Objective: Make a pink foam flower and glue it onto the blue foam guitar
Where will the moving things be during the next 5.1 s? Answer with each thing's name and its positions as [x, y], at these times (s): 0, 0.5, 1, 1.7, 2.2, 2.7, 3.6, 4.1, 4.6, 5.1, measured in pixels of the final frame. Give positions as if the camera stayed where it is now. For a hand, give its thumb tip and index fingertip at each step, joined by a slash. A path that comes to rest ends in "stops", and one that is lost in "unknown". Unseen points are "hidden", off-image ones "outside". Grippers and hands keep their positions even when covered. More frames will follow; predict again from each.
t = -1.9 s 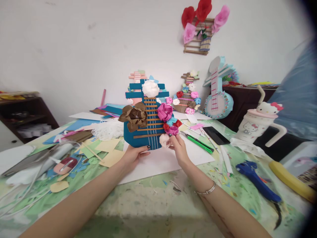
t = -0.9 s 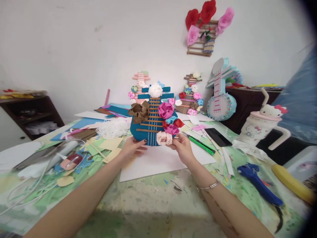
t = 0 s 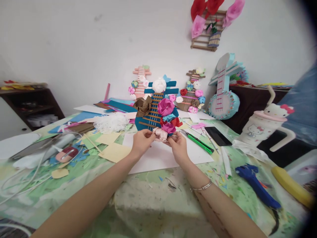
left hand: [155, 135]/[155, 136] [155, 135]/[155, 138] [153, 136]/[154, 137] [151, 135]/[157, 134] [152, 136]/[155, 138] [154, 136]/[155, 137] [154, 139]/[156, 135] [153, 138]/[157, 136] [155, 137]/[155, 126] [157, 138]/[158, 128]

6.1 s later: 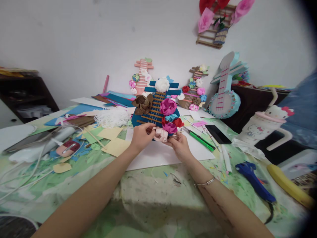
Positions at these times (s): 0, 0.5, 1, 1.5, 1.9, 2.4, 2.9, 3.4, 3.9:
blue foam guitar with flowers: [157, 112] [156, 112] [156, 112] [156, 112] [155, 112] [157, 111] [161, 110] [161, 108] [162, 107]
left hand: [154, 130]/[157, 127] [155, 131]/[156, 129] [156, 131]/[156, 130] [156, 131]/[155, 131] [156, 132]/[154, 132] [155, 131]/[159, 129] [155, 132]/[163, 128] [162, 138]/[165, 123] [164, 135]/[166, 124]
right hand: [167, 138]/[168, 132] [167, 138]/[168, 132] [167, 139]/[168, 132] [166, 139]/[168, 133] [166, 138]/[168, 133] [167, 138]/[169, 133] [170, 137]/[175, 134] stops

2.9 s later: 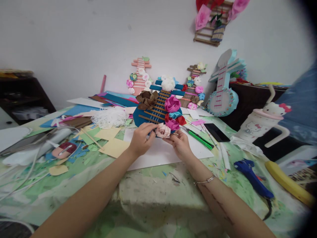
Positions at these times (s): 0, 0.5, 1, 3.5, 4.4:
blue foam guitar with flowers: [158, 109] [159, 107] [159, 107] [161, 115] [161, 117]
left hand: [153, 131]/[161, 127] [160, 138]/[163, 122] [162, 134]/[163, 123] [146, 128]/[143, 122] [144, 130]/[142, 123]
right hand: [168, 136]/[173, 133] [169, 136]/[174, 133] [169, 136]/[173, 132] [176, 134]/[176, 132] [177, 136]/[177, 131]

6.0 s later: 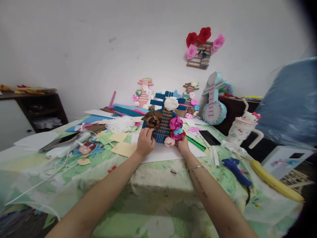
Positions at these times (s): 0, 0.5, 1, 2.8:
left hand: [153, 137]/[155, 130] [157, 138]/[159, 126] [157, 135]/[156, 121] [148, 127]/[148, 123]

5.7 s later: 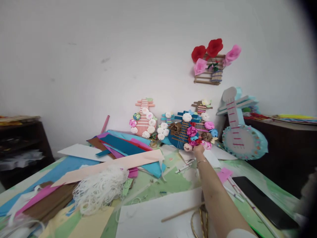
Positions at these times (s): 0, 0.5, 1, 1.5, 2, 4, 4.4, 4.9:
pale pink foam strip: [116, 165] [116, 165] [116, 165] [116, 165] [116, 165] [116, 165] [115, 165] [149, 143]
gold-handled scissors: [202, 215] [202, 215] [202, 215] [202, 215] [200, 222] [234, 201] [236, 200] [242, 201]

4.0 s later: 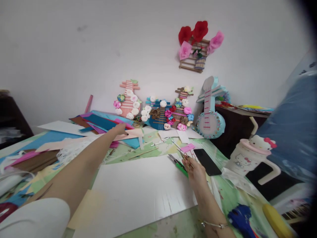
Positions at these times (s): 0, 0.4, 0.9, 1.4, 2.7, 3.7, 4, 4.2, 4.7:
pale pink foam strip: [94, 139] [97, 136] [123, 117] [144, 167] [145, 169] [135, 159] [131, 156] [129, 157] [128, 159]
gold-handled scissors: [185, 159] [186, 158] [190, 159] [182, 163] [168, 179] [165, 172] [156, 186] [145, 201] [143, 196]
left hand: [132, 127]/[131, 125] [132, 127]/[131, 124] [145, 106]/[138, 111] [156, 168]/[151, 168] [139, 182]/[134, 186] [135, 174]/[137, 163] [129, 165]/[128, 156] [127, 164]/[128, 158] [124, 168]/[132, 161]
right hand: [188, 157]/[187, 158] [189, 158]/[191, 158] [193, 162]/[195, 156] [183, 164]/[183, 156] [168, 180]/[173, 177] [161, 173]/[161, 173] [151, 195]/[152, 191] [140, 215]/[142, 213] [146, 194]/[139, 207]

